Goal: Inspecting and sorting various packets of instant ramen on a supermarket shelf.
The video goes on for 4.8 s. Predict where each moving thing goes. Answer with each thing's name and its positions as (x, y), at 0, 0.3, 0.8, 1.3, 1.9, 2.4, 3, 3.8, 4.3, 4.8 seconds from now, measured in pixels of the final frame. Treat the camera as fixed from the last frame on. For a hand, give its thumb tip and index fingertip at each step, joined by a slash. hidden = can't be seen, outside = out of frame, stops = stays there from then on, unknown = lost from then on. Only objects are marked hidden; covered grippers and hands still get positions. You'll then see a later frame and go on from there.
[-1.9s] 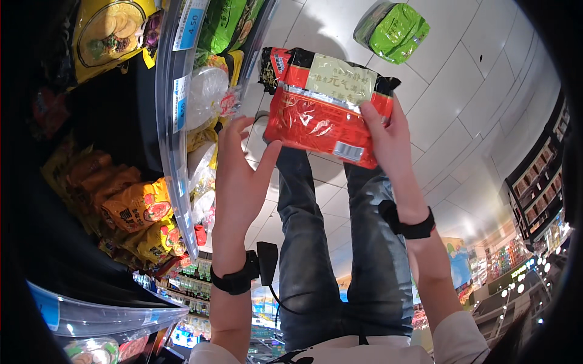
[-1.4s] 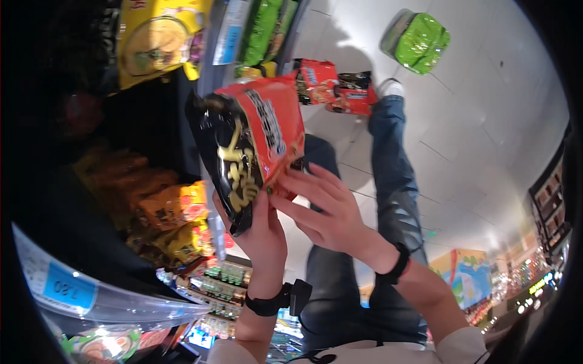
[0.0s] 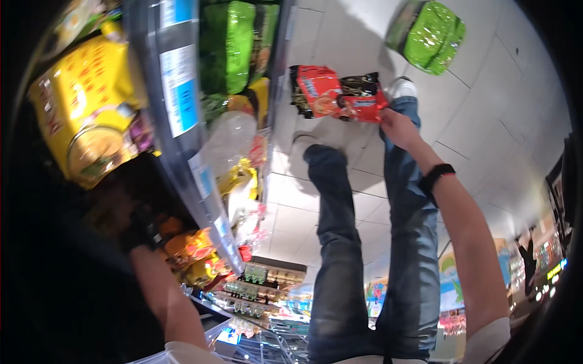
red and black ramen packet: (361, 96) (364, 95) (361, 96) (369, 126) (370, 178) (378, 177) (366, 196) (356, 214) (282, 262) (126, 210)
left hand: (92, 195)/(98, 182) (122, 192)/(110, 197) (98, 203)/(97, 190) (359, 207)/(330, 167) (302, 193)/(328, 171) (341, 219)/(340, 188) (313, 233)/(329, 212) (294, 218)/(313, 224) (301, 291)/(285, 238) (135, 241)/(136, 227)
right hand: (384, 124)/(381, 116) (382, 107)/(384, 99) (378, 105)/(379, 104) (374, 169)/(376, 160) (420, 186)/(441, 157) (450, 191)/(435, 189) (453, 187)/(435, 179) (458, 198)/(435, 185) (325, 283)/(323, 279) (344, 238)/(338, 229)

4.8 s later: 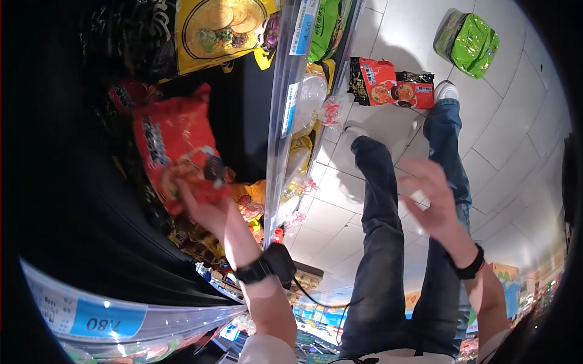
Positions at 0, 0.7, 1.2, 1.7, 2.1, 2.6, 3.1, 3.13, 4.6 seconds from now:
red and black ramen packet: (173, 150) (145, 121) hidden hidden hidden (158, 108) stops
red and black ramen packet: (373, 81) (373, 81) (373, 81) (371, 82) (390, 77) (422, 150) (422, 164) (423, 165) (439, 162)
left hand: (178, 182)/(179, 173) (152, 119)/(156, 110) (225, 128)/(205, 118) (225, 131)/(209, 124) (253, 116)/(227, 102) (390, 153)/(388, 144) (377, 172)/(378, 160) (374, 170)/(377, 161) (366, 171)/(385, 199)
right hand: (407, 195)/(405, 182) (432, 147)/(432, 138) (415, 104)/(417, 101) (387, 104)/(393, 98) (407, 113)/(412, 106) (445, 205)/(447, 201) (464, 178)/(452, 172) (466, 179)/(453, 173) (483, 163)/(465, 153)

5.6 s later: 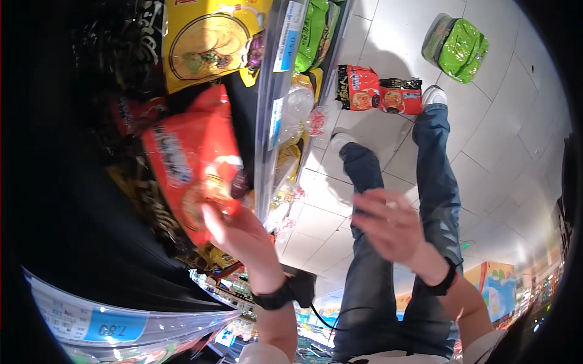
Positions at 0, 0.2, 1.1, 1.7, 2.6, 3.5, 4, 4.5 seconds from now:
red and black ramen packet: (189, 168) (144, 148) (149, 136) hidden hidden hidden hidden hidden
red and black ramen packet: (401, 96) (401, 96) (401, 96) (397, 98) (467, 230) hidden hidden hidden
left hand: (197, 207)/(200, 187) (154, 169)/(157, 152) (153, 150)/(151, 141) (381, 129)/(377, 114) (464, 234)/(451, 142) unknown
right hand: (374, 225)/(358, 216) (405, 185)/(397, 173) (414, 121)/(412, 118) (414, 100)/(423, 94) (495, 274)/(497, 269) unknown

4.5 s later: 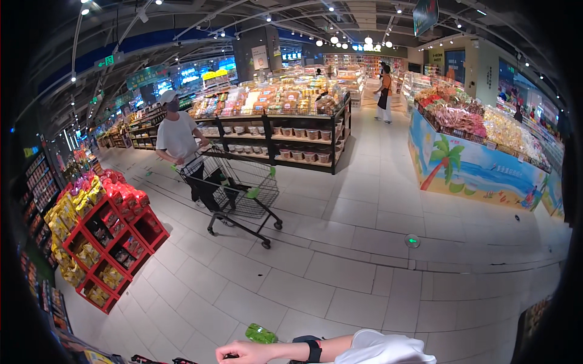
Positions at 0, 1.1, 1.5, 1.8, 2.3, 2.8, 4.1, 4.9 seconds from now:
red and black ramen packet: hidden (210, 353) (218, 334) (226, 332) outside outside outside outside
right hand: outside (233, 357)/(229, 352) (232, 358)/(225, 349) (242, 343)/(242, 340) outside (225, 337)/(211, 324) (239, 363)/(226, 352) (230, 357)/(220, 348)

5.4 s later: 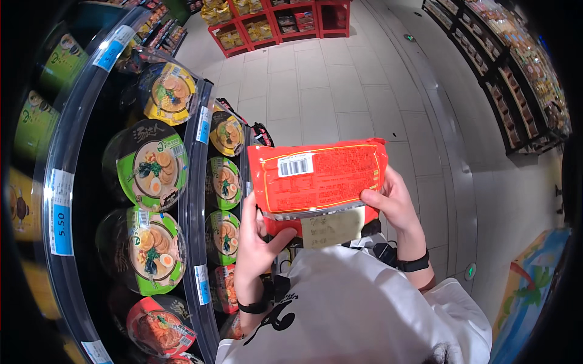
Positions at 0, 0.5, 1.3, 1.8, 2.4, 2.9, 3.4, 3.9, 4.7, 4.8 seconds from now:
red and black ramen packet: (317, 193) (320, 218) (316, 179) (303, 163) (302, 166) (333, 166) (307, 202) (252, 231) (244, 217) (244, 217)
left hand: (295, 231)/(268, 183) (313, 233)/(308, 199) (251, 205)/(265, 181) (233, 196)/(261, 174) (249, 190)/(271, 175) (275, 194)/(264, 173) (299, 219)/(302, 217) (249, 244)/(250, 242) (255, 227)/(244, 228) (266, 226)/(254, 223)
right hand: (362, 190)/(359, 158) (344, 221)/(334, 196) (366, 170)/(364, 139) (356, 177)/(347, 150) (351, 173)/(337, 156) (346, 183)/(336, 166) (318, 233)/(306, 229) (328, 222)/(326, 221) (324, 220)/(324, 220) (323, 223)/(324, 221)

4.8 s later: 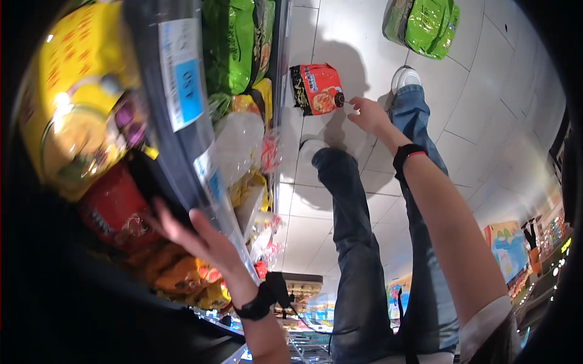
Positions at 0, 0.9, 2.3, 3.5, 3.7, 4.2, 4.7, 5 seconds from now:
red and black ramen packet: (317, 89) (319, 89) outside hidden hidden hidden hidden hidden
left hand: (193, 205)/(156, 201) (194, 229)/(155, 221) (399, 351)/(409, 325) unknown
right hand: (354, 116)/(353, 105) (324, 100)/(340, 90) unknown

